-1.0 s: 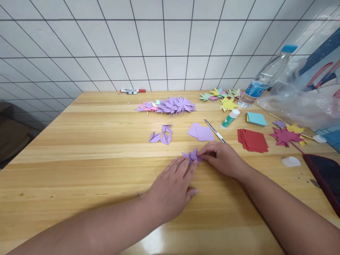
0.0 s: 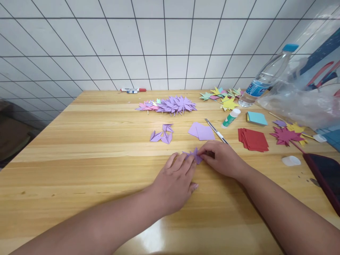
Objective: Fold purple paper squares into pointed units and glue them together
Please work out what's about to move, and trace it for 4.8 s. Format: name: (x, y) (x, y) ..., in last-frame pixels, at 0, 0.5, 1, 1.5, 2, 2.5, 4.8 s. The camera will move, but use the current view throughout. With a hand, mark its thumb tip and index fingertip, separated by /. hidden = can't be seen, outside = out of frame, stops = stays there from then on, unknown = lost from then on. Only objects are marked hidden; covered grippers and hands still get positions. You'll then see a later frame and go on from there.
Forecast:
left hand: (199, 183)/(198, 161) (201, 187)/(198, 162) (202, 188)/(198, 164) (202, 188)/(201, 164) (200, 187)/(198, 162) (201, 190)/(197, 162) (203, 193)/(207, 171)
right hand: (206, 155)/(198, 156) (204, 155)/(199, 155) (208, 144)/(205, 140) (198, 155)/(194, 155) (198, 156)/(195, 156) (198, 155)/(194, 156) (228, 125)/(234, 120)

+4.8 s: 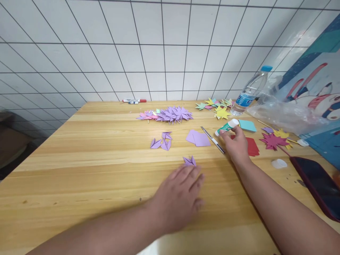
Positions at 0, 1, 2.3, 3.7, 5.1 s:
green and white glue stick: (226, 127) hidden (226, 135) (203, 158) (206, 158)
purple paper leaf assembly: (190, 162) (186, 162) (187, 161) (193, 167) (194, 168)
left hand: (201, 195)/(204, 174) (175, 158)/(179, 148) (195, 189)/(191, 168) (203, 194)/(202, 174) (202, 195)/(202, 173)

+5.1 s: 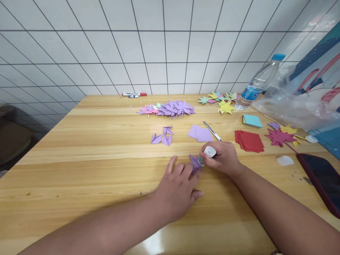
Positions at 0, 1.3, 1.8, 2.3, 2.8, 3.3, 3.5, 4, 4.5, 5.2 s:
green and white glue stick: (208, 154) (207, 154) (208, 161) (216, 157) (233, 124) stops
purple paper leaf assembly: (195, 164) (196, 163) (196, 163) (196, 163) (190, 159) (180, 161) (187, 168) stops
folded purple pointed unit: (167, 140) (167, 140) (167, 140) (167, 140) (167, 140) (167, 140) (167, 140) (166, 139) (173, 136) (185, 160)
left hand: (203, 191)/(204, 169) (198, 184)/(199, 170) (199, 185)/(201, 167) (199, 184)/(200, 169) (188, 163)/(193, 153) (174, 149)/(174, 143) (176, 159)/(176, 151) (170, 143)/(168, 136) (173, 144)/(171, 145) (186, 164)/(186, 150)
right hand: (200, 154)/(204, 155) (199, 155)/(203, 156) (200, 161)/(204, 160) (210, 154)/(214, 153) (237, 122)/(230, 123) (225, 128)/(228, 123) (226, 129)/(229, 124) (239, 130)/(257, 110) (219, 139)/(215, 128) (190, 158)/(190, 157)

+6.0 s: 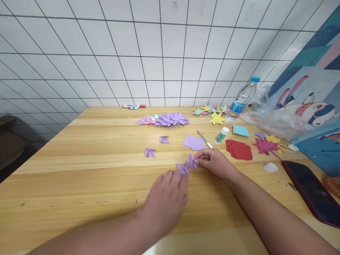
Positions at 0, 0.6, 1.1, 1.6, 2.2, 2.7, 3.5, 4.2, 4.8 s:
green and white glue stick: (222, 135) (222, 135) (222, 135) (222, 135) (222, 135) (222, 135) (222, 135) (222, 135) (215, 136)
folded purple pointed unit: (192, 162) (189, 165) (189, 166) (188, 166) (187, 168) (191, 170) hidden hidden hidden
left hand: (186, 188)/(187, 175) (193, 197)/(188, 176) (194, 197)/(191, 174) (194, 197)/(191, 176) (195, 199)/(192, 176) (196, 199)/(193, 177) (196, 197)/(192, 172) (186, 180)/(187, 165) (188, 184)/(190, 169)
right hand: (193, 162)/(194, 161) (194, 165)/(195, 166) (194, 167)/(197, 170) (193, 167)/(197, 169) (186, 164)/(193, 165) (186, 162)/(192, 163) (226, 141)/(231, 133) (218, 140)/(234, 128) (217, 141)/(220, 132)

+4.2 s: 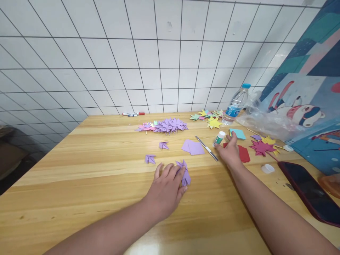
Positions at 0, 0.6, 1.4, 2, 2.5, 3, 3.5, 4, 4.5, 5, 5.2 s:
green and white glue stick: (219, 139) (211, 141) (198, 166) (196, 163) (195, 161) (195, 160) (200, 161) (197, 164) (198, 168) stops
purple paper leaf assembly: (185, 174) (186, 174) (190, 179) stops
left hand: (186, 185)/(187, 170) (188, 189)/(190, 174) (192, 197)/(195, 175) (196, 201)/(195, 177) stops
right hand: (215, 144)/(231, 132) (214, 145)/(216, 136) (193, 162)/(197, 164) (191, 159)/(195, 161) (191, 157)/(195, 159) (190, 156)/(195, 158) (198, 155)/(200, 158) (192, 161)/(196, 163) (193, 165)/(197, 167) (193, 167)/(197, 169) (196, 165)/(200, 167)

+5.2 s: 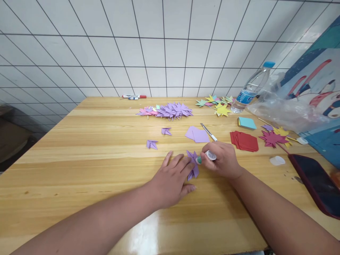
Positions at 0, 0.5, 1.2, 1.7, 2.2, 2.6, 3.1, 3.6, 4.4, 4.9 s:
green and white glue stick: (206, 157) (201, 152) (200, 147) (225, 122) (231, 124) (231, 126) (234, 125) stops
folded purple pointed unit: (152, 145) (152, 145) (152, 145) (152, 145) (152, 145) (158, 146) (165, 148) (173, 150) (192, 154) (185, 160)
left hand: (197, 187)/(197, 165) (198, 186)/(199, 165) (198, 188)/(198, 168) (196, 184)/(199, 165) (180, 156)/(185, 147) (161, 153)/(164, 141) (158, 150)/(169, 142) (166, 152)/(177, 145) (187, 169)/(186, 148) (182, 163)/(185, 162)
right hand: (201, 153)/(205, 155) (194, 149)/(199, 150) (194, 144)/(198, 144) (228, 125)/(225, 126) (222, 128)/(223, 123) (223, 131)/(225, 130) (236, 130)/(249, 112) (223, 135)/(221, 124) (194, 153)/(196, 152) (188, 163)/(182, 150)

